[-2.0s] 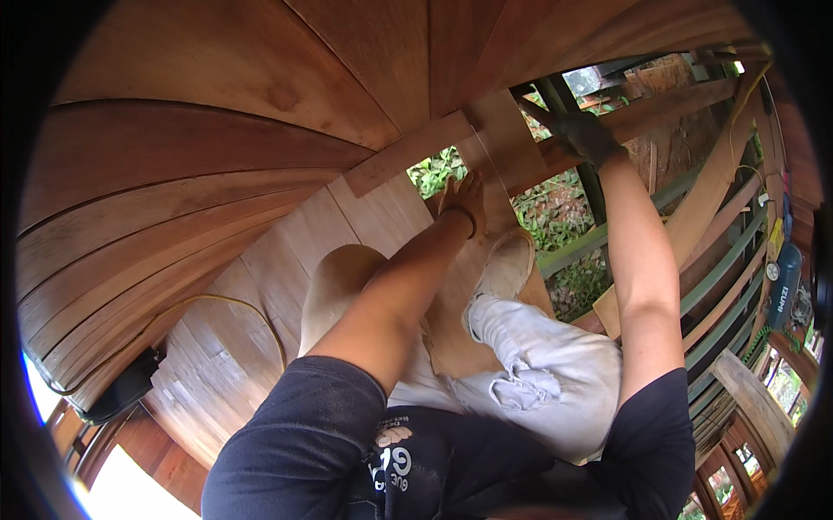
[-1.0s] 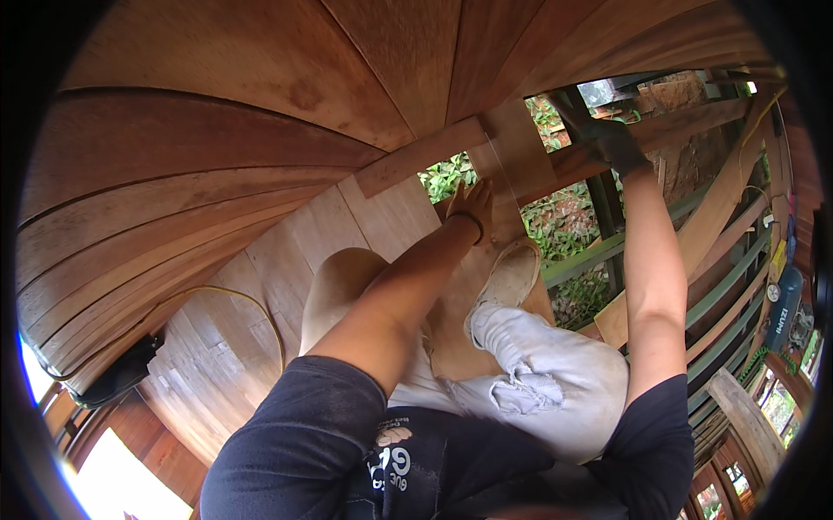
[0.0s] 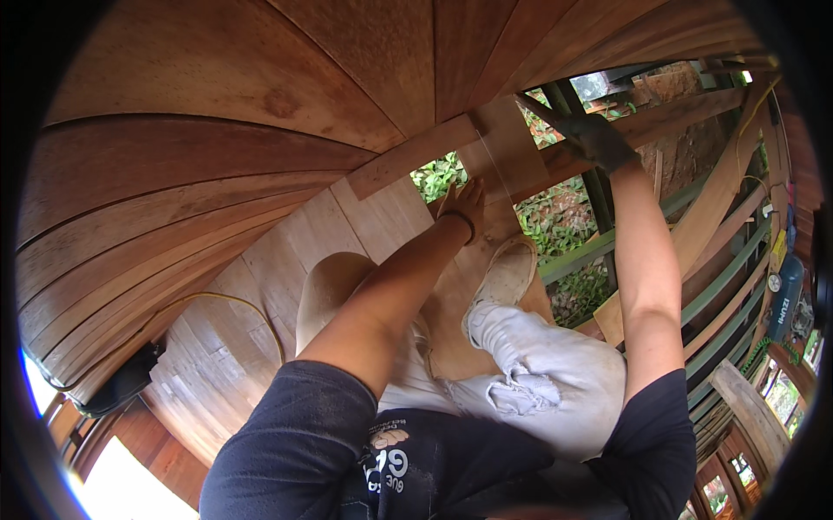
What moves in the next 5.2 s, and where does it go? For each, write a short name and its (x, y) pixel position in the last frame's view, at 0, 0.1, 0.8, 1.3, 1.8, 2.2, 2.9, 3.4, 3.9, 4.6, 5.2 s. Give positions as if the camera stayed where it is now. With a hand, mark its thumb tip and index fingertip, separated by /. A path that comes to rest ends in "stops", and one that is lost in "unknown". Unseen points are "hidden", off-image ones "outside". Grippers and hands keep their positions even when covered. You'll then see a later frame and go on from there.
dark claw hammer: (548, 114) (548, 114) (546, 115) (551, 113) (565, 107) (565, 108) (547, 118) (558, 110) (564, 112) (549, 120) (557, 115)
right hand: (566, 123)/(561, 123) (566, 126)/(562, 124) (565, 126)/(562, 128) (565, 124)/(567, 128) (567, 124)/(566, 123) (558, 125)/(555, 124) (560, 127)/(560, 130) (570, 132)/(569, 130) (559, 124)/(556, 108) (566, 143)/(559, 119) (565, 134)/(562, 98)

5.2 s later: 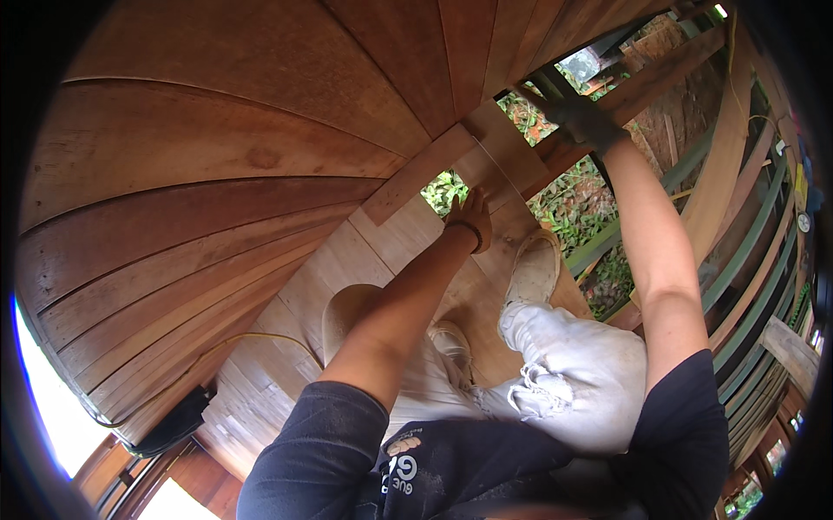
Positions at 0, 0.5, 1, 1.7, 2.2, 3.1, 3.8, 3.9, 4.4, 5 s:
dark claw hammer: (541, 103) (532, 127) (530, 122) (545, 97) (525, 112) (527, 111) (525, 113) (526, 111) (537, 101) (522, 115)
right hand: (553, 120)/(543, 85) (548, 135)/(548, 114) (555, 133)/(557, 135) (546, 106)/(547, 99) (547, 115)/(542, 108) (548, 123)/(544, 118) (547, 122)/(545, 123) (551, 119)/(551, 122) (548, 112)/(553, 119) (544, 130)/(529, 118)

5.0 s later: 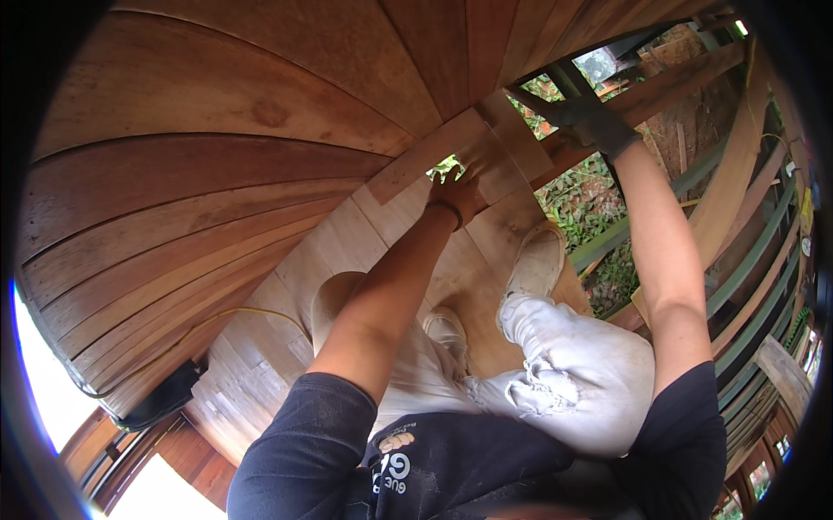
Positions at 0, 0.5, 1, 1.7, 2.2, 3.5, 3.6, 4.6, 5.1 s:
left hand: (476, 201)/(476, 173) (477, 202)/(476, 170) (479, 202)/(476, 178) (476, 203)/(475, 195) (472, 205)/(481, 206) (470, 205)/(469, 184) (469, 204)/(468, 183) (460, 205)/(465, 178) (461, 199)/(461, 183)
right hand: (559, 122)/(544, 108) (558, 118)/(545, 81) (565, 118)/(548, 81) (576, 128)/(530, 94) (563, 111)/(546, 68) (548, 121)/(544, 90) (547, 124)/(543, 95) (555, 106)/(549, 95) (554, 106)/(547, 86)

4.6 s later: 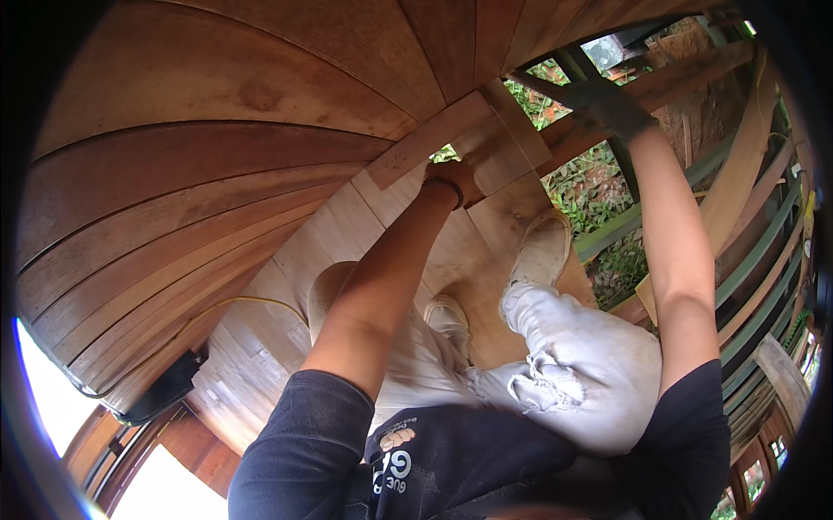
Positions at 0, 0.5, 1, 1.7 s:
dark claw hammer: (541, 87) (554, 78) (560, 78) (543, 90)

